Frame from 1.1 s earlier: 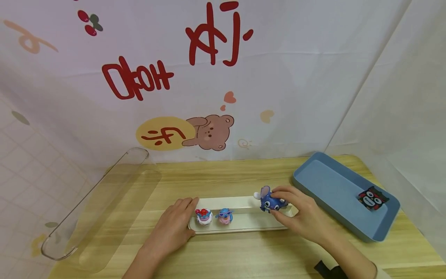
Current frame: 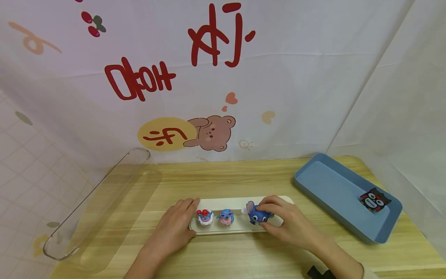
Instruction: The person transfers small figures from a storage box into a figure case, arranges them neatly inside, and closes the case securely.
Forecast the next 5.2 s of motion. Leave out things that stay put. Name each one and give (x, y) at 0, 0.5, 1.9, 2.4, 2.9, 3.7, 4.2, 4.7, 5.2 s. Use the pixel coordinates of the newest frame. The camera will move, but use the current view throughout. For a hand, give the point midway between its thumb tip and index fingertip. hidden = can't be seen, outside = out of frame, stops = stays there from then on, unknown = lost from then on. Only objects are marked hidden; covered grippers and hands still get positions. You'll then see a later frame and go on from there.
right hand: (260, 220) (257, 222) (256, 222) (256, 222) (256, 221) (302, 193) (340, 186) (365, 179) (372, 182)

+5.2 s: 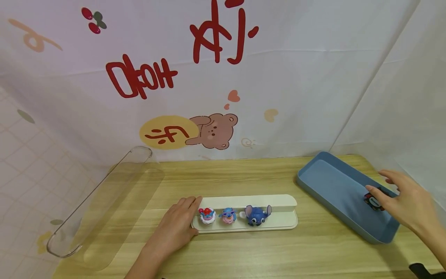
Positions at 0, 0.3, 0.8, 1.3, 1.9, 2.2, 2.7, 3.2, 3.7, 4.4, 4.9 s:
black and red cartoon figure: (376, 199) (378, 198) (379, 197) (378, 197) (379, 195) (379, 192) (377, 188) (370, 184) (359, 183) (339, 188) (323, 191)
right hand: (376, 181) (380, 187) (381, 196) (383, 198) (385, 195) (384, 192) (381, 188) (373, 182) (365, 185) (346, 189) (327, 193)

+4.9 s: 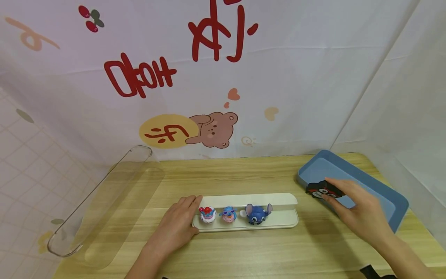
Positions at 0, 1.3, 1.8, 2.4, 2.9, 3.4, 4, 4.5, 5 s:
black and red cartoon figure: (323, 190) (292, 207) (287, 210) (284, 212) stops
right hand: (328, 192) (294, 208) (288, 210) (285, 211) (285, 212) (282, 211) (284, 212) (297, 203) (308, 201)

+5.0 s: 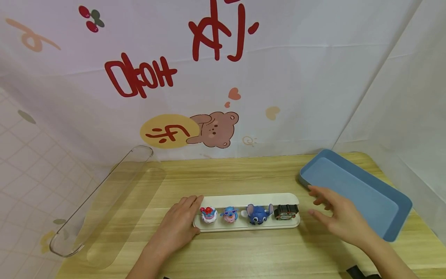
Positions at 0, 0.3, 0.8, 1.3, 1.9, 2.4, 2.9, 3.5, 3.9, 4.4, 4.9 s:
left hand: (200, 215) (200, 215) (201, 216) (201, 215) (195, 214) (168, 198) (133, 189) (117, 190) (117, 195) (118, 202) (118, 201)
right hand: (310, 201) (308, 207) (302, 218) (298, 221) stops

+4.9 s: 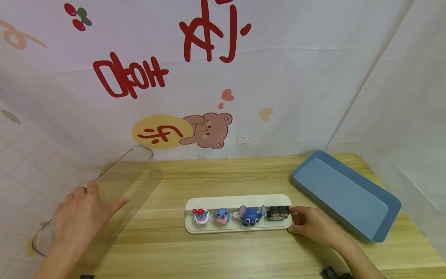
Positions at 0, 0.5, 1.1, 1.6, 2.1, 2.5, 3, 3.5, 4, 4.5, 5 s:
clear plastic case cover: (99, 206) (106, 197) (122, 179) (145, 166) (180, 162) (199, 165) (214, 169) (232, 182) (245, 192) (246, 194) (246, 197)
left hand: (107, 203) (112, 190) (128, 171) (150, 163) (184, 162) (200, 164) (215, 167) (234, 180) (245, 189) (247, 189) (247, 194)

